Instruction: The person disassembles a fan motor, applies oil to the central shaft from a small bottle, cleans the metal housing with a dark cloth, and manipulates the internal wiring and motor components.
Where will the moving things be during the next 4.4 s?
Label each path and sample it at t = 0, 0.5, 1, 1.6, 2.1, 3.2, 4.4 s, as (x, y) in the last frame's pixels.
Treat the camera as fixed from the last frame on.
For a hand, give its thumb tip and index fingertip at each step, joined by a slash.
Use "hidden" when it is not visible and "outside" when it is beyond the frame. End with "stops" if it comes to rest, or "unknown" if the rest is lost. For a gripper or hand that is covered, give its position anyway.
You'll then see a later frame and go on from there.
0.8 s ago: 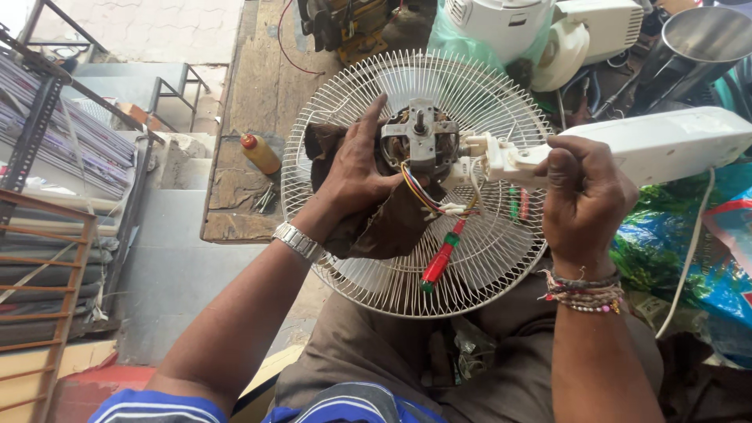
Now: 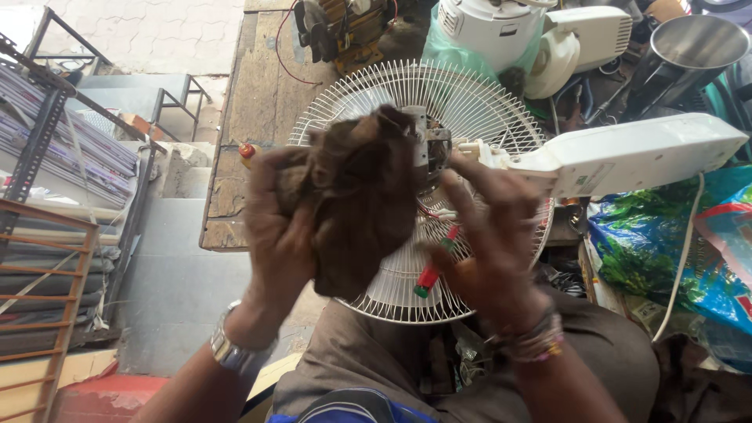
dark brown cloth: (353, 194) (377, 227) (356, 193) (352, 69) (384, 84) stops
left hand: (319, 187)/(310, 162) (347, 204)/(357, 180) (319, 186)/(333, 167) (376, 96)/(363, 70) (233, 174)/(231, 179) (372, 89)/(370, 78) (309, 107)/(307, 91)
right hand: (419, 243)/(448, 180) (368, 265)/(373, 242) (363, 261)/(362, 249) (504, 162)/(516, 150) (525, 158)/(536, 150) (512, 163)/(515, 156) (511, 162)/(512, 157)

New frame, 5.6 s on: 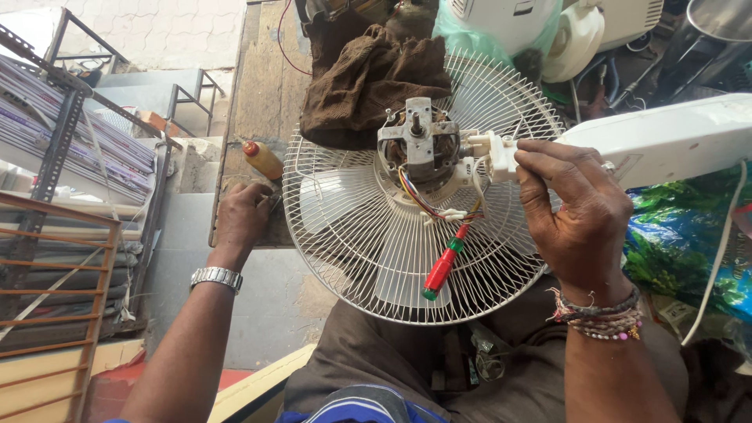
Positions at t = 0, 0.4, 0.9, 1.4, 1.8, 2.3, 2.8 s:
left hand: (271, 199)/(269, 192) (254, 150)/(248, 146) (452, 145)/(444, 138) (452, 151)/(445, 148) (459, 180)/(448, 170) (456, 188)/(449, 161) (425, 158)/(422, 133)
right hand: (519, 165)/(521, 159) (524, 167)/(525, 156) (534, 164)/(538, 152) (533, 162)/(536, 152) (552, 157)/(556, 149) (604, 232)/(614, 227) (582, 170)/(592, 131)

